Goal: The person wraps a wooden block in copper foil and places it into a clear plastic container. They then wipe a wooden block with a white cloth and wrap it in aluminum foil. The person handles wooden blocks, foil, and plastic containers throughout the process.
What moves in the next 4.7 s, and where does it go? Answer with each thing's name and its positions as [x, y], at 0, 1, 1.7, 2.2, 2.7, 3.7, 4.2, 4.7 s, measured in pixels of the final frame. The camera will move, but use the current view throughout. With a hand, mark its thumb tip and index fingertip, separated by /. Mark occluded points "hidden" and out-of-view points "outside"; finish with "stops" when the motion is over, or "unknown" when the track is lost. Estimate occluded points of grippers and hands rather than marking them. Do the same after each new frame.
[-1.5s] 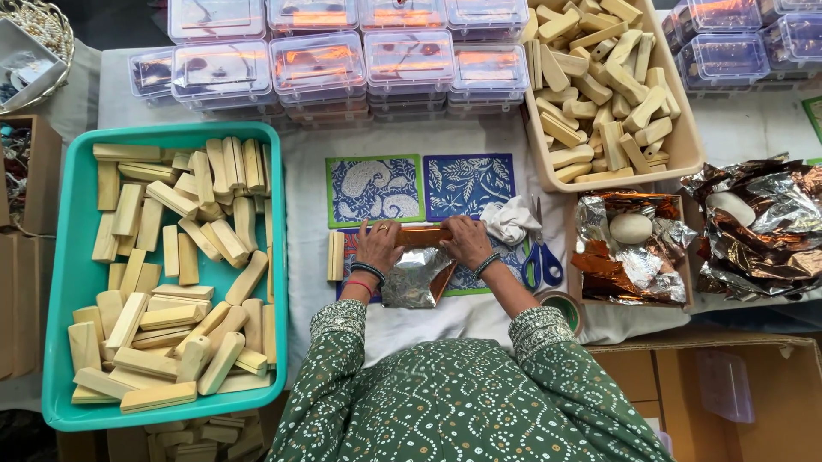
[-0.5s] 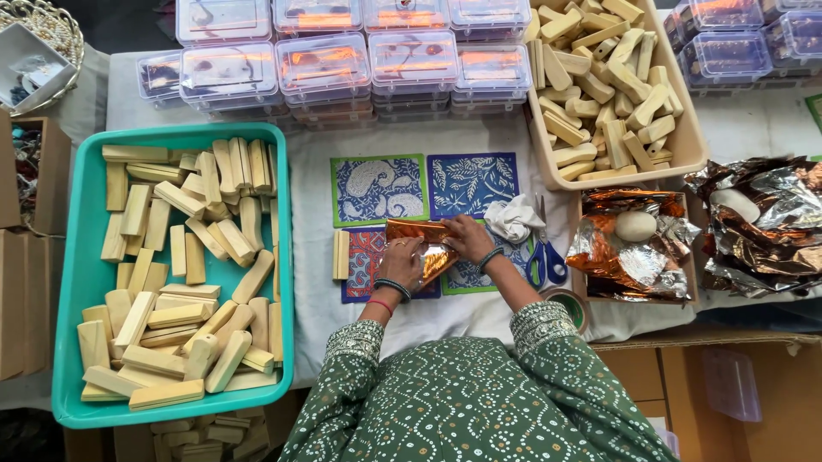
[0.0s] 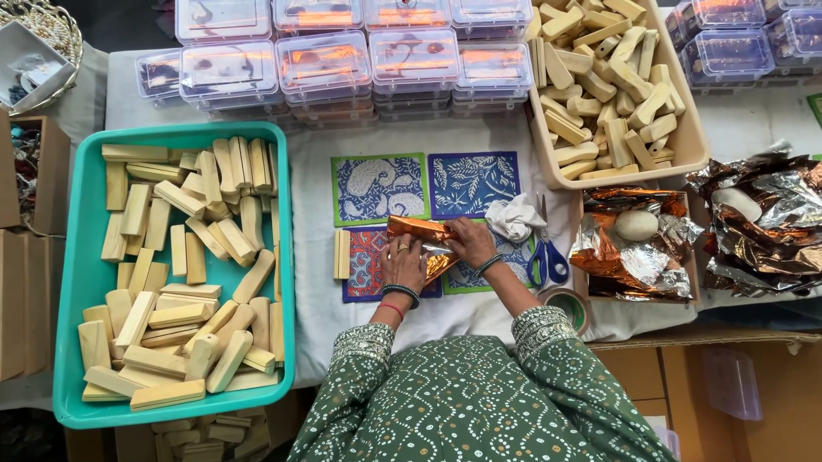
copper foil-wrapped block: [421, 232] [430, 212] [429, 211] [428, 213] [426, 215] stops
left hand: [426, 256]/[418, 239] [440, 248]/[431, 217] [434, 250]/[428, 219] [425, 239]/[410, 220] [455, 284]/[456, 258] [456, 310]/[463, 276] stops
right hand: [446, 242]/[446, 222] [455, 220]/[452, 203] [452, 219]/[450, 203] [450, 222]/[449, 208] [450, 219]/[449, 207] [451, 234]/[448, 219] stops

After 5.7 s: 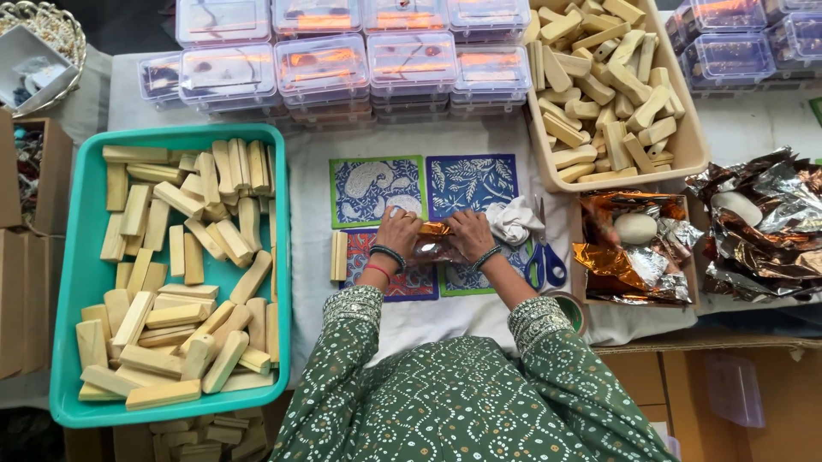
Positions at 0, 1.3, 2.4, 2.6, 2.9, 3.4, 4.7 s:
copper foil-wrapped block: [434, 232] [413, 238] [439, 241] [431, 241] [426, 242] [425, 246] [426, 254]
left hand: [419, 236]/[423, 219] [392, 249]/[387, 227] [413, 252]/[416, 230] [413, 250]/[416, 230] [413, 253]/[414, 230] [409, 253]/[411, 238] [411, 273]/[403, 250]
right hand: [448, 239]/[446, 221] [437, 248]/[437, 241] [463, 249]/[466, 232] [442, 232]/[444, 220] [436, 246]/[440, 233] [435, 254]/[438, 244] [450, 263]/[439, 238]

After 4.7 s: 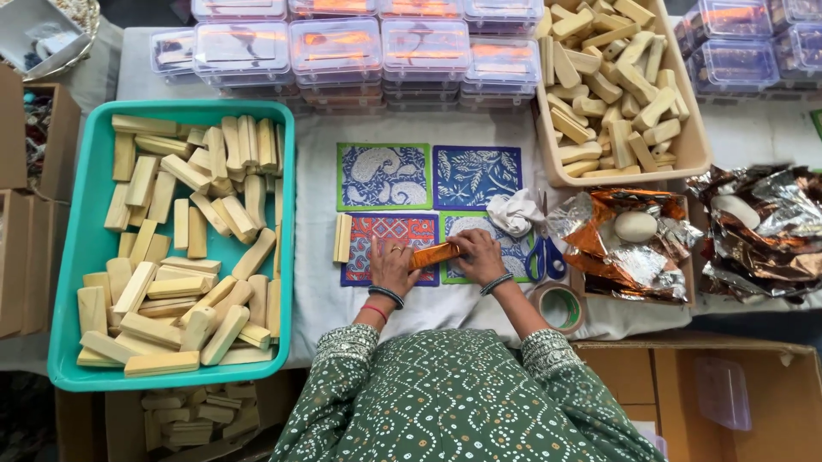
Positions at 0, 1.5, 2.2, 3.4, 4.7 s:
copper foil-wrapped block: [434, 254] [332, 231] [346, 248] stops
bare wooden block: [342, 237] [471, 200] [496, 248] [488, 253] [488, 253]
left hand: [419, 273]/[412, 248] [347, 256]/[322, 256] [443, 282]/[439, 244] [444, 279]/[440, 244] [587, 286]/[612, 263]
right hand: [458, 264]/[449, 239] [472, 208]/[479, 199] [514, 260]/[514, 253] [603, 282]/[606, 271] [622, 277]/[625, 275]

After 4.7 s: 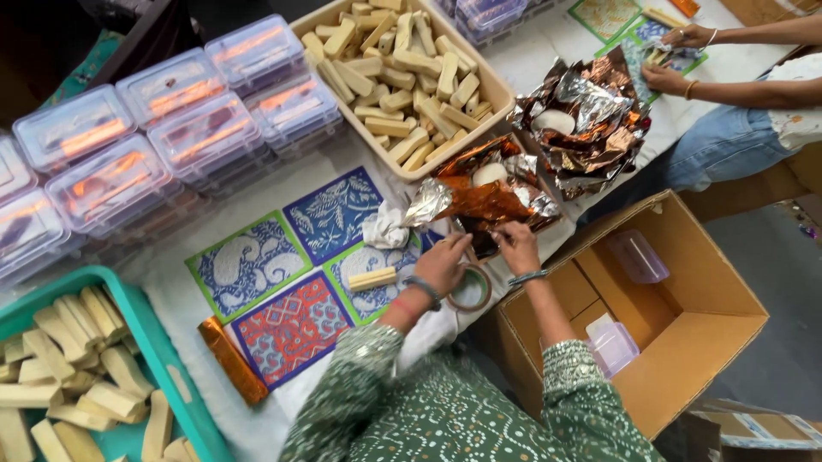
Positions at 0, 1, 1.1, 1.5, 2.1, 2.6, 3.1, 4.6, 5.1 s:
copper and silver foil sheet: [473, 231] [447, 270] [432, 277] [331, 264] [284, 286] [384, 245] [386, 234] [321, 305] [285, 254]
smooth oval cream stone: [489, 176] [489, 176] [489, 176] [489, 176] [489, 176] [489, 176] [483, 186] [466, 218] [466, 218]
left hand: [463, 266]/[470, 236] [422, 320]/[421, 318] [390, 332]/[391, 322] [329, 331]/[336, 323] [296, 343]/[293, 344] [457, 251]/[459, 217] [466, 242]/[457, 219] [260, 326]/[259, 311] [241, 330]/[261, 320]
right hand: [493, 234]/[496, 230] [468, 230]/[458, 206] [465, 232]/[458, 202] [446, 225]/[459, 188] [482, 226]/[481, 213] [479, 242]/[473, 219] [486, 205]/[484, 172] [331, 280]/[329, 264] [324, 282]/[312, 287]

